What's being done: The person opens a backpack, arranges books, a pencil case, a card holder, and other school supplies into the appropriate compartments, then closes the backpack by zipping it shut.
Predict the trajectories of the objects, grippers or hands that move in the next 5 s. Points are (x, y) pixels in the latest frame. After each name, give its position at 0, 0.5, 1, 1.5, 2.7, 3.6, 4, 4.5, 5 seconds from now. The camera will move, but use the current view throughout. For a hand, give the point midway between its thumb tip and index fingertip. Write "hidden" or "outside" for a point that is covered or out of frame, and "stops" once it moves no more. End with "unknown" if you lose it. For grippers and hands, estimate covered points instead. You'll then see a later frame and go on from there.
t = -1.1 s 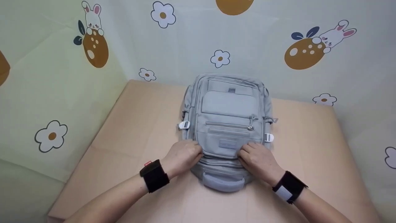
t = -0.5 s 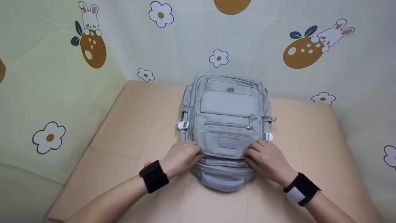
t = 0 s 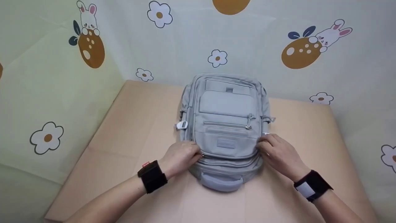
left hand: (198, 158) (202, 160) (227, 162) (222, 162) (203, 151) (203, 152) (203, 152) (210, 153) (246, 155)
right hand: (256, 150) (253, 150) (252, 150) (252, 151) (237, 166) (242, 164) (262, 156) (264, 151) (264, 151)

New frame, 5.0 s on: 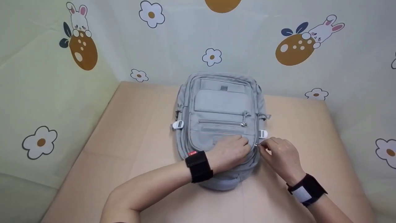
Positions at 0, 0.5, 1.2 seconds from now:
right hand: (260, 148) (260, 147) (258, 120)

